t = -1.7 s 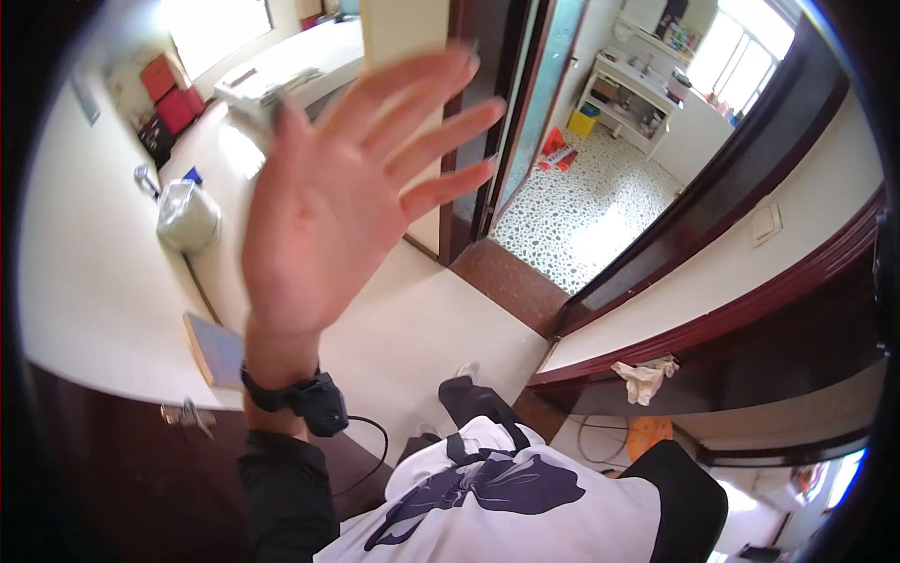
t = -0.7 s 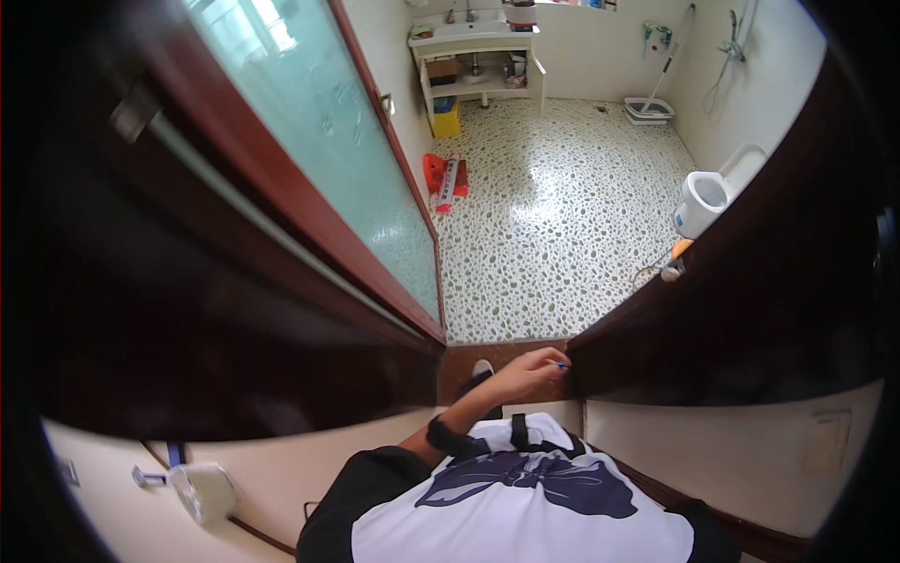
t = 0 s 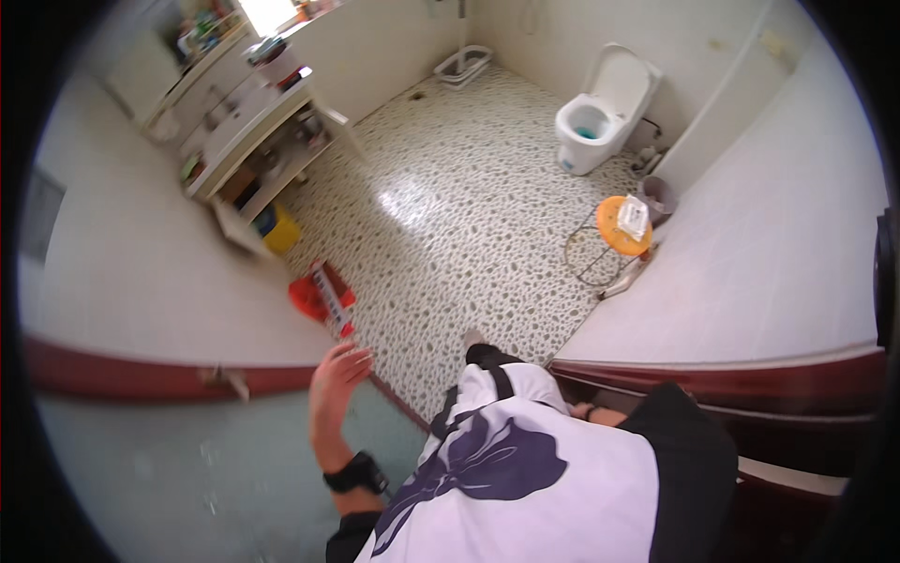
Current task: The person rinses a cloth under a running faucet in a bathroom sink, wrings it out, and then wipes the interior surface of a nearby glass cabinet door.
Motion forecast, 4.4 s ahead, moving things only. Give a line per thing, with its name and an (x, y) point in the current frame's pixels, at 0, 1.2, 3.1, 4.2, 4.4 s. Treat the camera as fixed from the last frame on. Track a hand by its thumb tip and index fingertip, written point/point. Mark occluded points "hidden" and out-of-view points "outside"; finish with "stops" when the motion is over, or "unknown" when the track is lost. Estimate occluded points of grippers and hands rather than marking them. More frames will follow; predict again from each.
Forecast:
gray-green cloth: hidden (289, 87) (243, 150) (236, 120) (231, 106)
left hand: (336, 356)/(353, 346) (253, 191)/(256, 190) (325, 450)/(328, 473) (248, 185)/(248, 186) (242, 171)/(242, 172)
right hand: (556, 413)/(568, 408) (330, 108)/(335, 107) (268, 152)/(267, 154) (272, 141)/(275, 139) (253, 124)/(256, 126)

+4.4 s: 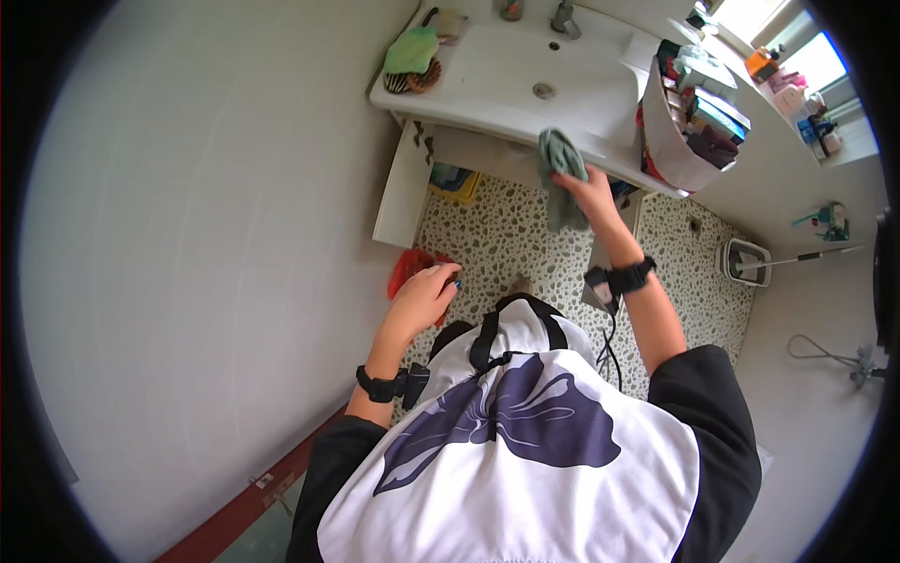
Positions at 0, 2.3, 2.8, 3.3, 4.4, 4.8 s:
gray-green cloth: (562, 172) (573, 113) stops
right hand: (557, 178)/(559, 173) (316, 270)/(331, 258) (242, 325)/(252, 299) (400, 290)/(377, 289) (382, 221)/(383, 228) (402, 212)/(402, 207)

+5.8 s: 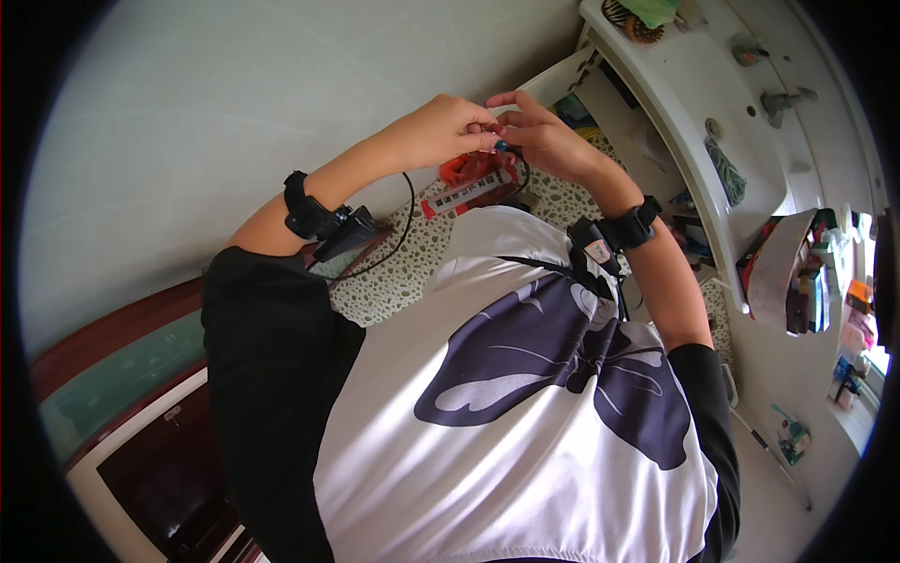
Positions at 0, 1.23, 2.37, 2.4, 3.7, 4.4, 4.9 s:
left hand: (494, 138)/(493, 132) (433, 230)/(433, 240) (404, 272)/(402, 287) (405, 273)/(405, 288) (396, 257)/(398, 270) (412, 268)/(415, 282) (417, 265)/(422, 280)
right hand: (500, 125)/(490, 110) (463, 201)/(454, 175) (455, 296)/(449, 296) (451, 290)/(448, 291) (424, 281)/(423, 279) (434, 274)/(440, 273) (436, 272)/(444, 268)

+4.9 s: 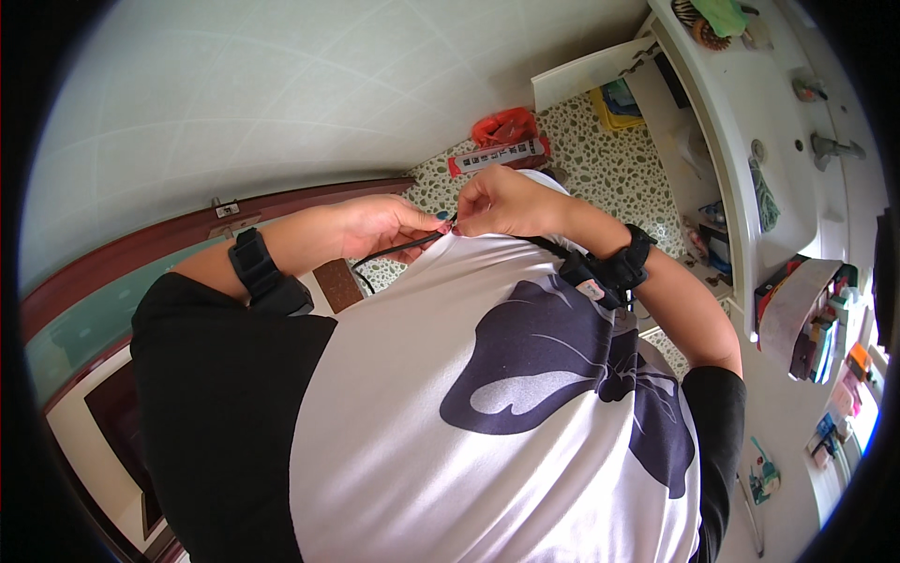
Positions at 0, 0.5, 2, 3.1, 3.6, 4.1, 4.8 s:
left hand: (442, 221)/(445, 238) (440, 230)/(438, 243) (421, 195)/(408, 222) (427, 240)/(428, 269) (416, 248)/(423, 268) (425, 255)/(445, 268) (427, 262)/(444, 278)
right hand: (462, 233)/(470, 230) (460, 233)/(467, 228) (475, 262)/(466, 263) (473, 274)/(465, 276) (452, 268)/(453, 264) (458, 263)/(461, 261) (452, 264)/(450, 264)

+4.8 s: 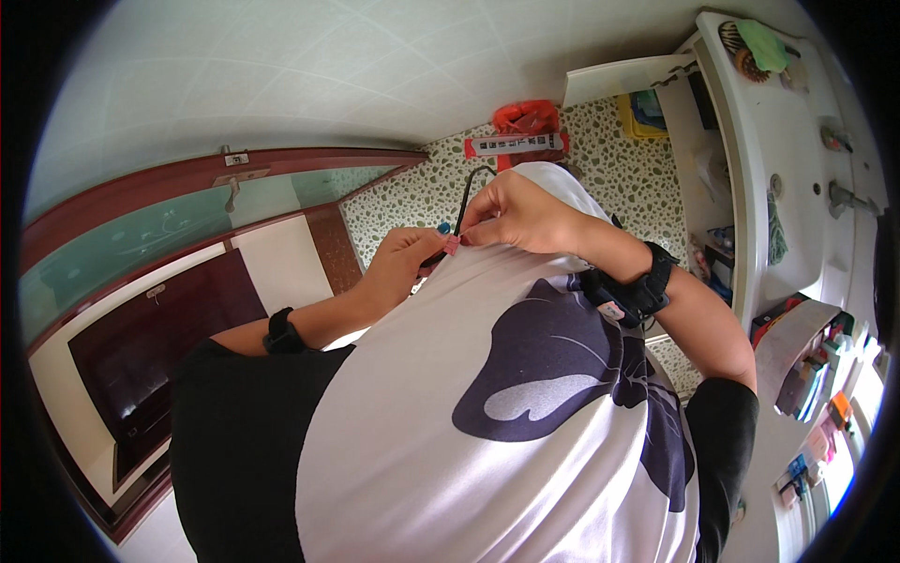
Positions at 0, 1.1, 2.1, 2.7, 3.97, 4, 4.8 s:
gray-green cloth: (775, 229) (775, 229) (775, 229) (765, 218) (833, 191) (833, 192) (812, 190)
left hand: (444, 235)/(459, 255) (768, 106)/(747, 111) (799, 178)/(798, 186) (795, 153)/(799, 162) (845, 190)/(846, 190) (845, 191)/(846, 190) (816, 181)/(822, 178)
right hand: (470, 242)/(468, 241) (755, 260)/(734, 260) (782, 246)/(778, 246) (764, 221)/(765, 219) (818, 204)/(826, 195) (817, 206)/(824, 198) (821, 195)/(826, 186)

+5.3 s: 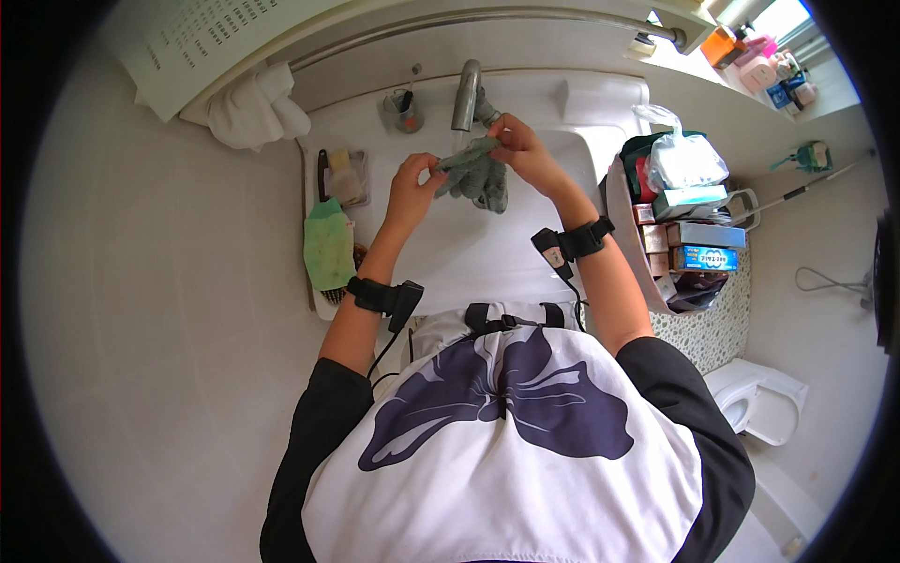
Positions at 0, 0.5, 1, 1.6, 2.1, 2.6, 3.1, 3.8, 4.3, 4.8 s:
gray-green cloth: (472, 173) (475, 200) (454, 188) (453, 184) (466, 195) (468, 194) (476, 193) (477, 200) (464, 186) (439, 169)
left hand: (444, 172)/(436, 171) (447, 150)/(446, 157) (441, 142)/(440, 150) (422, 137)/(418, 144) (430, 177)/(432, 180) (449, 182)/(450, 181) (451, 183)/(453, 186) (466, 172)/(470, 169) (437, 153)/(449, 155) (392, 128)/(408, 125)
right hand: (491, 156)/(491, 143) (465, 189)/(480, 178) (470, 203)/(472, 181) (481, 204)/(485, 183) (482, 177)/(474, 155) (476, 196)/(474, 176) (477, 184)/(478, 170) (472, 160)/(468, 145) (448, 199)/(450, 175) (478, 196)/(485, 178)

